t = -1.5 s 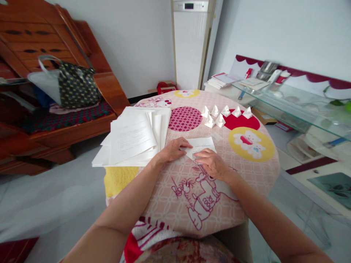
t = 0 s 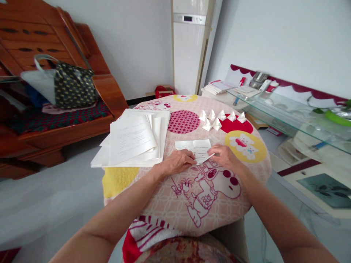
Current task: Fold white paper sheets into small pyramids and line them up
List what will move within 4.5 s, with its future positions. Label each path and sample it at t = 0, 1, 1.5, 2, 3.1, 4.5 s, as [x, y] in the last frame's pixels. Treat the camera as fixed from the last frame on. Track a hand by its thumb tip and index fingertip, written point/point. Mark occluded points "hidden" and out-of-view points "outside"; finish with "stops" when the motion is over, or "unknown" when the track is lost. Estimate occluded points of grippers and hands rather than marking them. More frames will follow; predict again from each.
left hand: [191, 164]/[197, 166] [190, 166]/[199, 165] [191, 167]/[199, 169] [191, 169]/[198, 170] [192, 171]/[199, 169] [196, 171]/[201, 160]
right hand: [211, 156]/[208, 158] [196, 149]/[197, 152] [196, 149]/[196, 152] [197, 149]/[196, 150] [200, 158]/[200, 155] [202, 152]/[203, 150]

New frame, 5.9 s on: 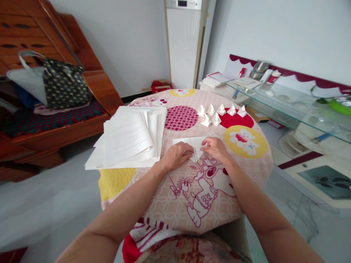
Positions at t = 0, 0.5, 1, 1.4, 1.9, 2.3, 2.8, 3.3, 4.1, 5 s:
creased white paper sheet with printed text: [195, 146] [194, 147] [193, 148] [192, 147] [192, 148] [193, 148] [193, 147] [193, 149] [194, 160] [197, 170]
left hand: [191, 155]/[194, 153] [183, 146]/[186, 139] [183, 147]/[186, 140] [183, 147]/[187, 139] [182, 147]/[185, 138] [183, 146]/[186, 139] [184, 146]/[187, 138] [184, 150]/[186, 149] [185, 142]/[184, 142] [190, 155]/[188, 156]
right hand: [201, 149]/[202, 147] [202, 144]/[200, 136] [200, 145]/[197, 136] [199, 144]/[197, 136] [200, 145]/[197, 138] [200, 145]/[196, 139] [202, 140]/[198, 134] [201, 148]/[200, 147] [203, 142]/[206, 144] [194, 153]/[195, 155]

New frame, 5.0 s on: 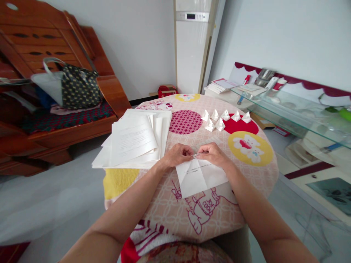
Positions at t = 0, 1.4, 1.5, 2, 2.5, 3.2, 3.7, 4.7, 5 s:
creased white paper sheet with printed text: [200, 174] [194, 140] [194, 140] [196, 148] [193, 154] [192, 154] [190, 155] [187, 149] [189, 143]
left hand: [193, 158]/[191, 160] [181, 140]/[176, 141] [181, 140]/[176, 141] [185, 145]/[184, 140] [195, 143]/[189, 150] [194, 144]/[189, 150] [194, 143]/[188, 152] [189, 143]/[188, 145] [197, 149]/[194, 150]
right hand: [197, 157]/[198, 159] [205, 150]/[206, 152] [205, 150]/[205, 152] [207, 143]/[209, 149] unknown

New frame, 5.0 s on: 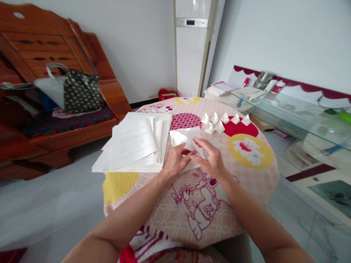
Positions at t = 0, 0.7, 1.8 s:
left hand: [197, 153]/[194, 153] [185, 142]/[185, 148] [187, 142]/[185, 150]
right hand: [193, 155]/[194, 138] [202, 144]/[198, 142] [187, 156]/[181, 147]

